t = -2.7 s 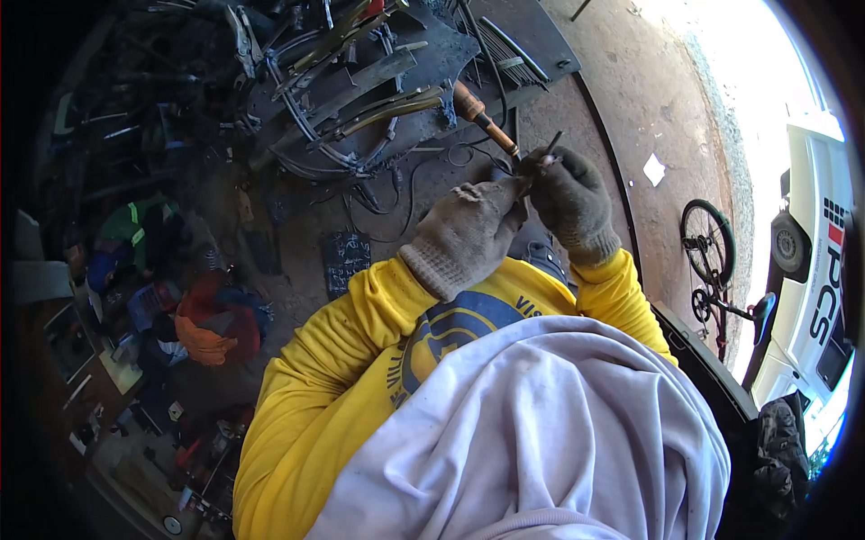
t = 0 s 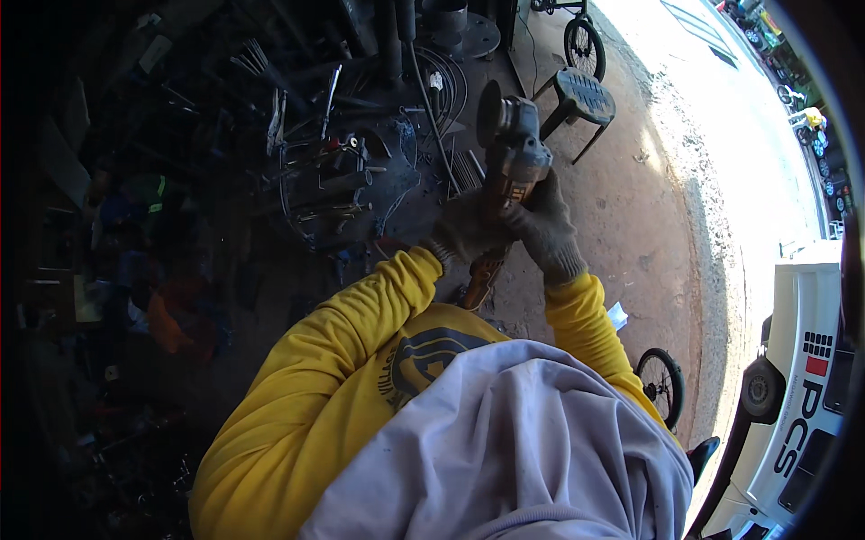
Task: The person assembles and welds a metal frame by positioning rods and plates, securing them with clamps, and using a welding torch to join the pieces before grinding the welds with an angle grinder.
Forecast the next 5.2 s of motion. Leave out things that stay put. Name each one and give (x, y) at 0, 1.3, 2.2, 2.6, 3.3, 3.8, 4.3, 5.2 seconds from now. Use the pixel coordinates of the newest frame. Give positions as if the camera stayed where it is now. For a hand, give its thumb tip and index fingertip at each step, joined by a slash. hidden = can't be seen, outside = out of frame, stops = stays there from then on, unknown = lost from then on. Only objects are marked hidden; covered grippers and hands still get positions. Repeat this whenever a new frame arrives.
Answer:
orange angle grinder: (511, 169) (493, 216) (487, 220) (485, 220) (479, 217) (479, 217) (484, 228) (479, 225)
left hand: (520, 231)/(516, 206) (385, 218)/(391, 202) (387, 217)/(386, 204) (388, 214)/(388, 201) (388, 215)/(388, 202) (384, 221)/(386, 209) (388, 210)/(389, 199) (388, 212)/(389, 198)
right hand: (496, 206)/(534, 158) (476, 209)/(483, 199) (472, 233)/(477, 203) (468, 232)/(475, 204) (458, 221)/(466, 198) (459, 226)/(470, 197) (465, 235)/(475, 209) (457, 232)/(474, 205)

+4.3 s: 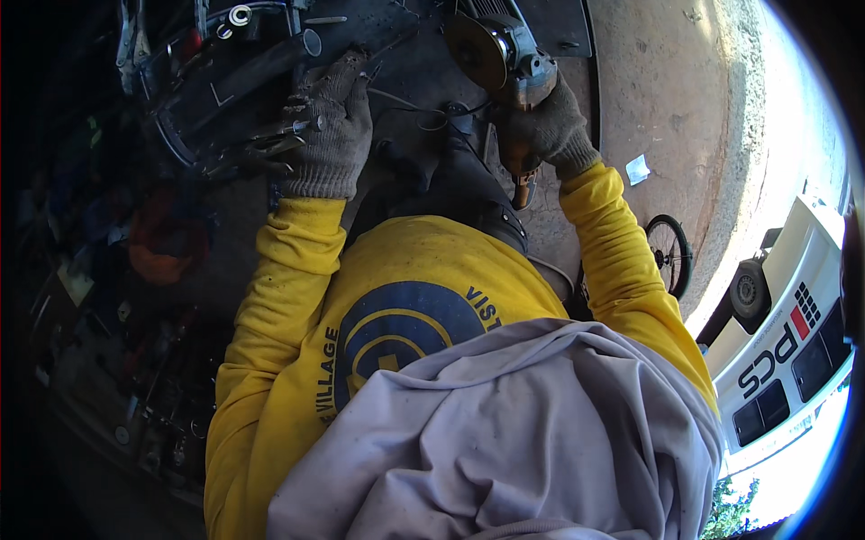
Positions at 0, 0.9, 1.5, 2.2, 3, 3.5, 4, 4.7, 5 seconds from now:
orange angle grinder: (522, 92) (511, 84) (511, 82) (512, 79) (514, 78) (514, 73) (512, 81) (564, 108) (561, 105)
thin curved metal rod: (376, 57) (377, 60) (378, 59) (379, 56) (377, 60) (378, 57) (398, 68) (427, 87) (433, 87)
left hand: (358, 80)/(357, 59) (359, 80)/(357, 57) (361, 79)/(358, 59) (357, 81)/(355, 61) (360, 79)/(355, 57) (360, 80)/(358, 60) (362, 79)/(357, 57) (423, 98)/(424, 82) (429, 95)/(441, 89)
right hand: (492, 104)/(507, 61) (479, 98)/(503, 53) (479, 102)/(503, 54) (478, 100)/(505, 50) (479, 100)/(512, 51) (481, 95)/(507, 44) (479, 99)/(505, 54) (528, 111)/(552, 73) (526, 117)/(564, 78)

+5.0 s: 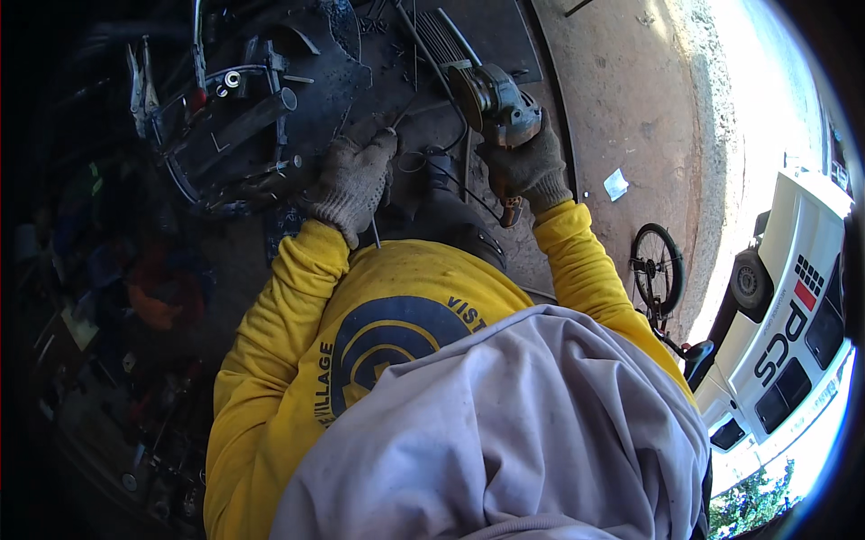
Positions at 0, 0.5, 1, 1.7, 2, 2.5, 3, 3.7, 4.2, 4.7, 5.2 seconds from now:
orange angle grinder: (511, 127) (495, 115) (492, 113) (502, 117) (497, 114) (505, 120) (508, 121) (509, 125) (511, 133) stops
thin curved metal rod: (393, 128) (392, 132) (391, 143) (390, 116) (392, 115) (404, 98) (409, 101) (421, 106) (426, 119) (422, 117) (408, 120)
left hand: (390, 135)/(401, 129) (381, 134)/(400, 145) (384, 137)/(405, 143) (384, 125)/(391, 115) (389, 125)/(392, 112) (385, 123)/(388, 98) (381, 135)/(393, 98) (383, 132)/(407, 106) (388, 145)/(414, 122) (391, 143)/(407, 118) (398, 133)/(403, 119)
right hand: (480, 144)/(511, 102) (471, 138)/(511, 94) (467, 139)/(511, 91) (475, 140)/(516, 97) (472, 138)/(517, 95) (477, 143)/(519, 100) (480, 146)/(522, 102) (485, 148)/(527, 106) (492, 158)/(528, 111) (490, 157)/(530, 115) (485, 150)/(529, 110)

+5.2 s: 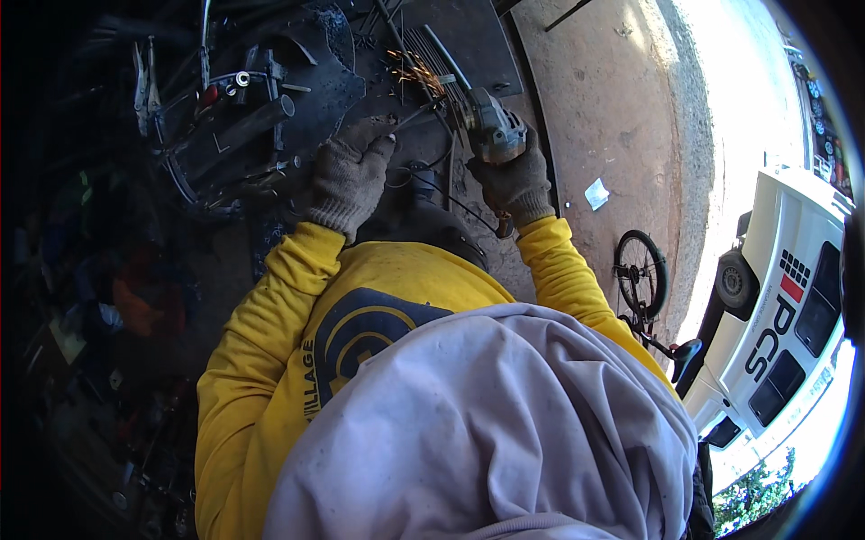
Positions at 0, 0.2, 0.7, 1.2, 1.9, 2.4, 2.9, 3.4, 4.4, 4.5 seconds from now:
orange angle grinder: (499, 139) (496, 138) (494, 136) (496, 135) (519, 144) (528, 125) (501, 155) (405, 155) (421, 162) (418, 162)
thin curved metal rod: (397, 128) (394, 128) (393, 124) (399, 122) (384, 131) hidden hidden hidden (314, 261) (311, 262)
left hand: (388, 141)/(392, 128) (384, 142)/(390, 131) (379, 139)/(385, 128) (380, 138)/(387, 124) (367, 150)/(380, 136) (466, 182)/(466, 162) (451, 231)/(452, 213) (390, 227)/(380, 211) (320, 287)/(318, 277) (315, 288)/(314, 279)
right hand: (469, 158)/(509, 119) (468, 158)/(508, 120) (468, 156)/(510, 118) (470, 155)/(511, 119) (488, 154)/(523, 118) (520, 121)/(526, 92) (504, 148)/(500, 116) (378, 153)/(416, 141) (374, 91)/(394, 81) (372, 93)/(392, 82)

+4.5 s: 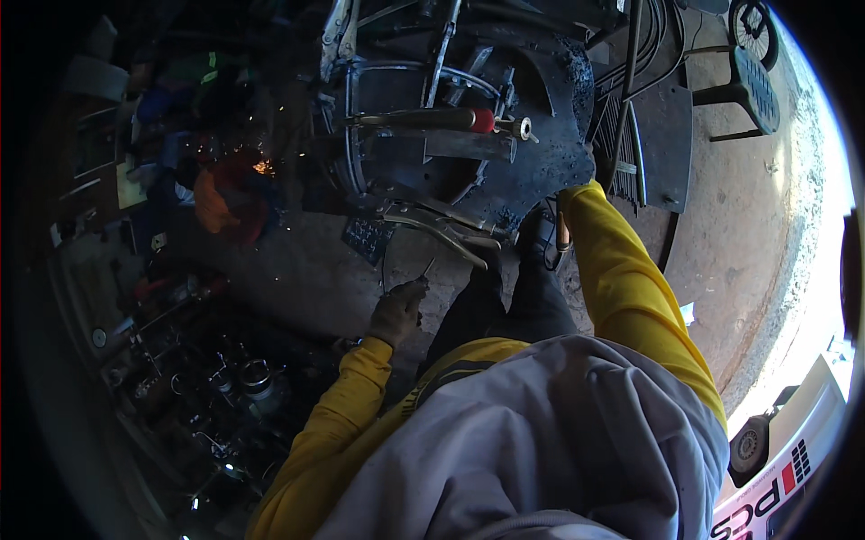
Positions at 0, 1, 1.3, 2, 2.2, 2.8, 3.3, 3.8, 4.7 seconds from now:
thin curved metal rod: (427, 271) (594, 257) (533, 281) (463, 167) (456, 163) (436, 186) (420, 204) (432, 196) (422, 185)
left hand: (420, 299)/(422, 288) (540, 323)/(577, 299) (482, 285)/(521, 277) (435, 160)/(474, 158) (442, 160)/(477, 153) (435, 157)/(469, 154) (448, 172)/(467, 185) (449, 171)/(468, 172) (447, 167)/(465, 165)
right hand: (554, 136)/(575, 134) (520, 309)/(528, 295) (515, 277)/(529, 269) (440, 210)/(450, 191) (435, 207)/(446, 191) (425, 198)/(438, 184) (454, 229)/(455, 212) (423, 209)/(434, 196) (476, 247)/(476, 231)

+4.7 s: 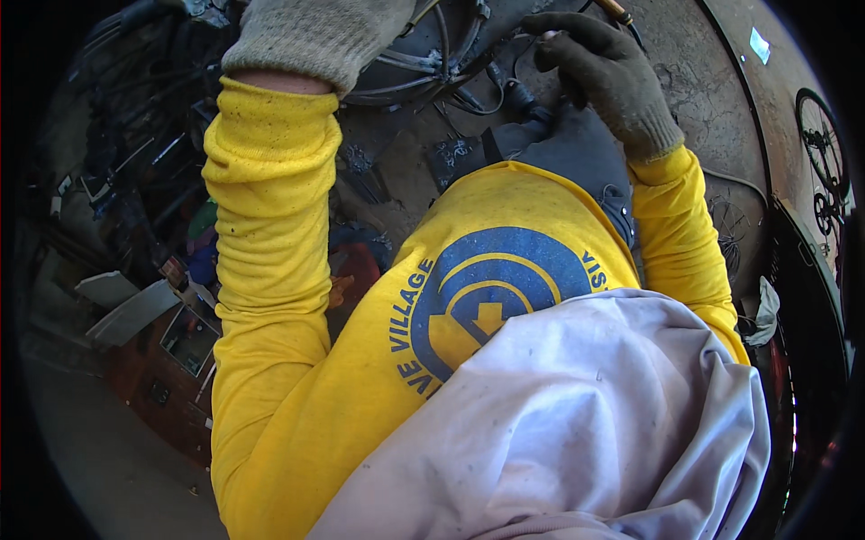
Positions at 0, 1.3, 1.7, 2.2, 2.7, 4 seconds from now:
right hand: (553, 40)/(536, 33) (606, 153)/(607, 149) (575, 171)/(580, 166) (573, 173)/(580, 167) (585, 88)/(583, 71) (537, 149)/(546, 145)

